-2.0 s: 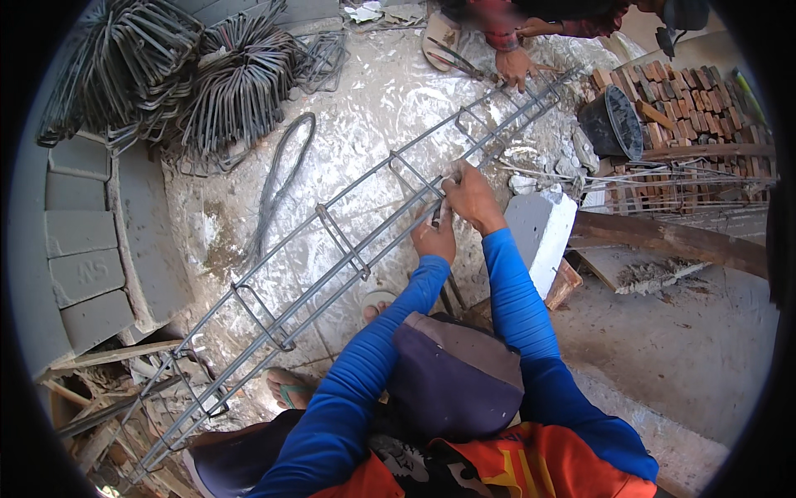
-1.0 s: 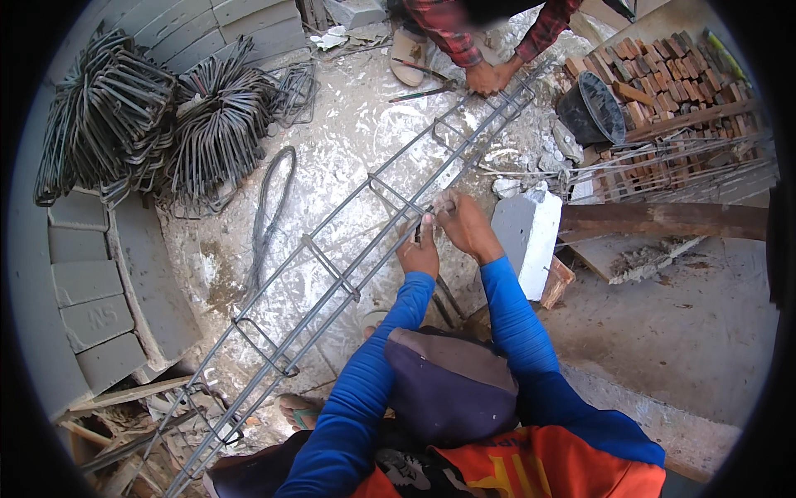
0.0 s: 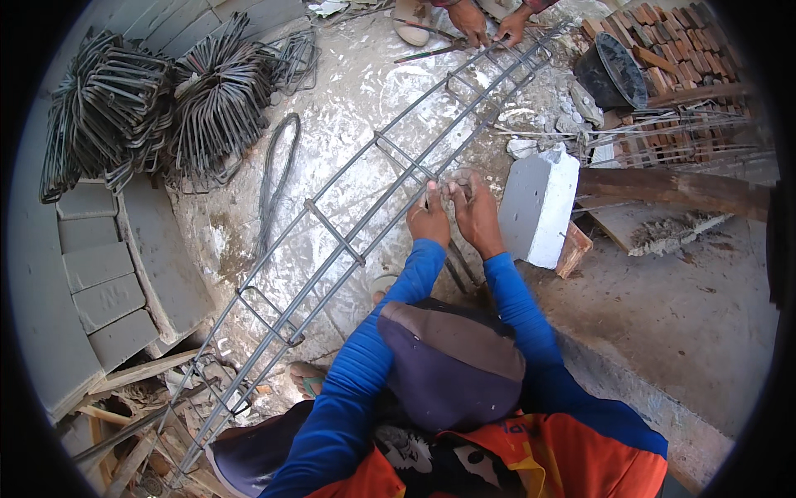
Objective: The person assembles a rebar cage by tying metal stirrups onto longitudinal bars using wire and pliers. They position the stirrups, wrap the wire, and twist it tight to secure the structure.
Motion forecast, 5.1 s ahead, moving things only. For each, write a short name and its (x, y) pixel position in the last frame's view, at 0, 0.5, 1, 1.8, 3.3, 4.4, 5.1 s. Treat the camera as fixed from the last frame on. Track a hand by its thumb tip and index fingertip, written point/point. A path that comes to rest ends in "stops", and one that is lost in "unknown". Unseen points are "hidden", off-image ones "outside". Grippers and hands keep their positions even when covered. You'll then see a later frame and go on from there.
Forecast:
metal pliers (tie-wire pincers): (458, 266) (458, 266) (458, 266) (458, 266) (465, 253) (461, 206) (457, 208)
thin piece of tie wire: (443, 186) (442, 184) (426, 187) (435, 178) hidden hidden hidden
left hand: (433, 183)/(432, 192) (457, 214)/(447, 213) (420, 188)/(418, 179) (426, 190)/(428, 175) (432, 182)/(440, 165) (430, 177)/(438, 168) (424, 201)/(437, 162)
right hand: (456, 184)/(455, 177) (448, 198)/(449, 184) (443, 183)/(438, 183) (451, 212)/(468, 200) (464, 272)/(468, 256) (507, 217)/(488, 200) (500, 224)/(511, 182)

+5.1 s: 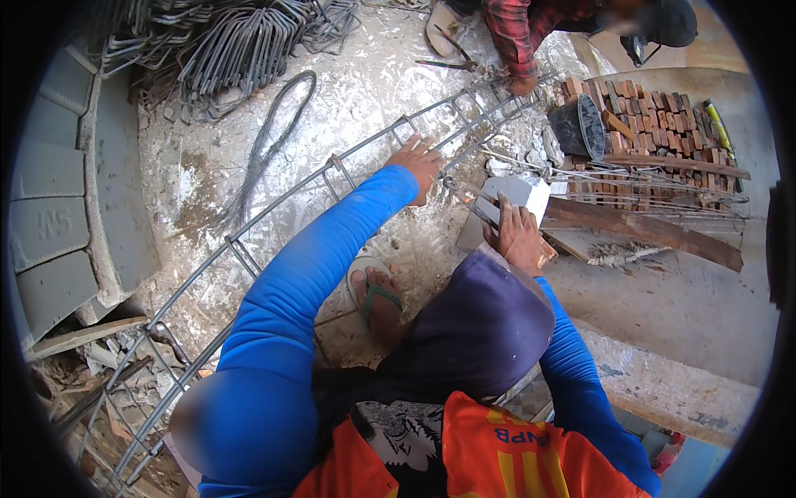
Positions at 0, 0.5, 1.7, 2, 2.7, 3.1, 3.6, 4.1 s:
metal pliers (tie-wire pincers): (473, 203) (460, 216) (459, 218) (462, 216) (459, 218) (453, 224) (446, 231) (421, 250)
thin piece of tie wire: hidden hidden hidden hidden hidden (440, 178) (435, 189) (405, 210)
right hand: (486, 227)/(504, 193) (481, 222)/(474, 237) (471, 235)/(477, 243) (470, 237)/(485, 225) (472, 244)/(455, 247) (459, 238)/(441, 247) (454, 236)/(436, 249) (425, 275)/(415, 278)

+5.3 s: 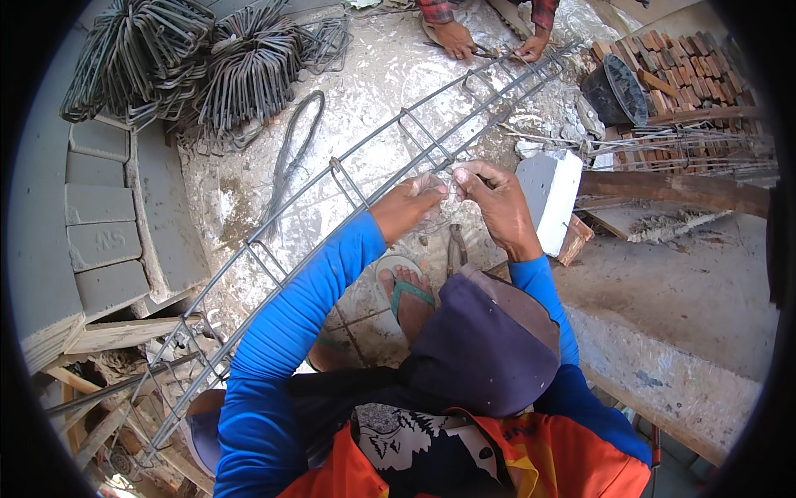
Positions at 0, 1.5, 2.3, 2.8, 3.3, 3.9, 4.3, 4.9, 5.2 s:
thin piece of tie wire: (449, 178) (378, 118) (282, 113) (383, 107) (443, 140) (522, 121) (495, 145) stops
left hand: (444, 187)/(446, 189) (304, 89)/(318, 90) (191, 118)/(199, 112) (323, 95)/(354, 98) (417, 142)/(431, 166) (497, 131)/(483, 129) (483, 128)/(473, 138) (500, 162)/(488, 166) (495, 150)/(493, 153)
right hand: (461, 174)/(451, 170) (427, 118)/(421, 109) (374, 122)/(381, 121) (408, 147)/(398, 163) (456, 168)/(446, 171) (548, 127)/(543, 132) (494, 164)/(486, 160) (497, 153)/(487, 152) (500, 155)/(488, 158)

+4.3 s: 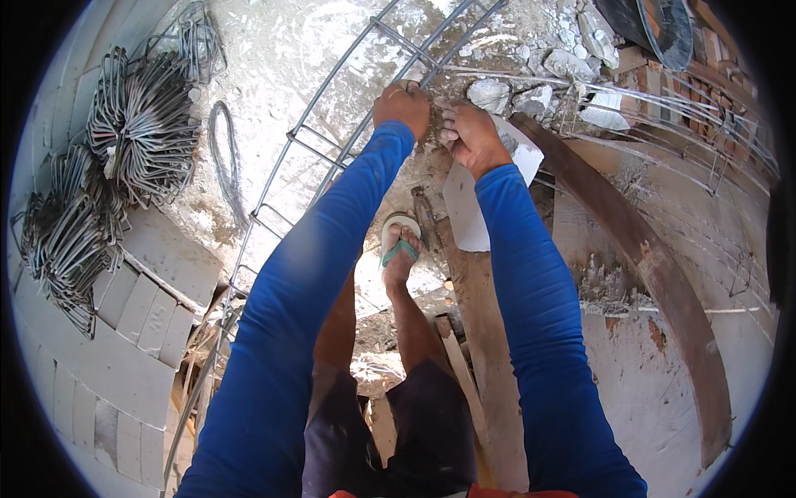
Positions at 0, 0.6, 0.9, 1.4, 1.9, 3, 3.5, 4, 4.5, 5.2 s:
thin piece of tie wire: (434, 103) (436, 106) (433, 101) (425, 93) (427, 87) (453, 69) (462, 60) (471, 61) stops
left hand: (414, 84)/(407, 91) (443, 121)/(435, 115) (437, 103)/(441, 95) (424, 97)/(433, 91) (431, 94)/(438, 88) (456, 81)/(452, 75) (465, 58)/(467, 61) (449, 55)/(464, 66) (451, 53)/(466, 63) (445, 56)/(463, 62)
right hand: (441, 112)/(432, 106) (443, 103)/(430, 101) (446, 105)/(434, 104) (428, 101)/(427, 85) (433, 79)/(430, 71) (457, 72)/(464, 71) (468, 69)/(474, 69) (492, 67)/(491, 66) (476, 67)/(475, 69) (480, 51)/(495, 43)

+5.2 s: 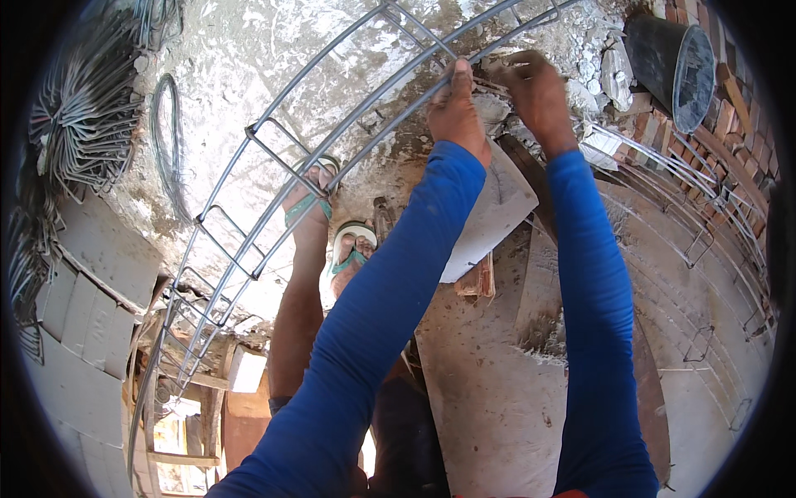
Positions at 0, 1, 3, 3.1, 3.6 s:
metal pliers (tie-wire pincers): (383, 215) (383, 215) (383, 215) (383, 215) (366, 227)
thin piece of tie wire: (479, 68) (461, 61) (460, 74) stops
left hand: (456, 63)/(470, 73) (464, 81)/(466, 72) (357, 118)/(359, 111) (312, 152)/(319, 149) (329, 242)/(334, 229)
right hand: (495, 65)/(512, 59) (477, 48)/(502, 21) (479, 92)/(509, 75) (406, 184)/(435, 162) (368, 221)/(401, 196)

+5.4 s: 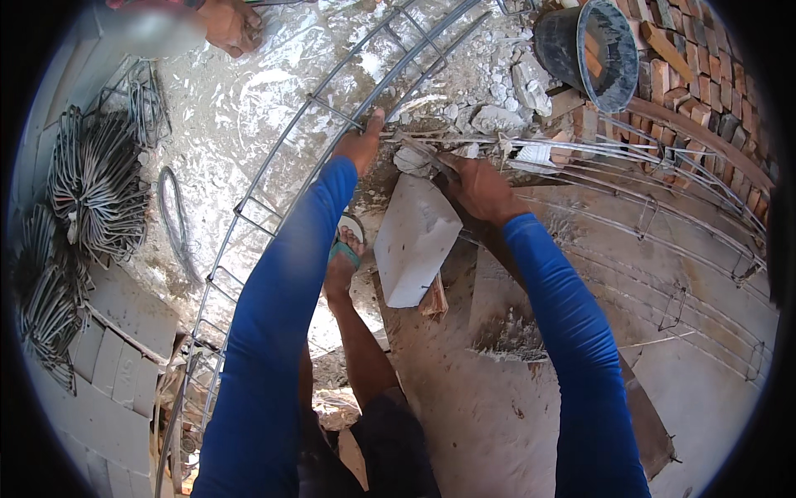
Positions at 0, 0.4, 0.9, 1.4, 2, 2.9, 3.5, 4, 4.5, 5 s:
metal pliers (tie-wire pincers): (430, 158) (443, 155) (421, 157) (421, 175) (417, 178) (410, 169) (398, 184) (414, 163) (375, 209) (340, 298)
thin piece of tie wire: (387, 127) (384, 130) (386, 135) (391, 139) (387, 140) (377, 135) (375, 130) (379, 131) (370, 138) hidden
left hand: (383, 115)/(364, 134) (376, 115)/(378, 119) (382, 115)/(380, 123) (390, 120)/(381, 130) (388, 125)/(389, 127) (384, 116)/(370, 118) (382, 115)/(367, 117) (374, 113)/(359, 120) (365, 154)/(361, 154) (362, 228)/(372, 229)
right hand: (455, 183)/(443, 159) (465, 180)/(454, 152) (456, 174)/(438, 146) (436, 209)/(443, 173) (434, 202)/(446, 192) (428, 202)/(443, 189) (433, 181)/(426, 201) (443, 187)/(465, 159) (420, 205)/(410, 211) (423, 144)/(427, 141)

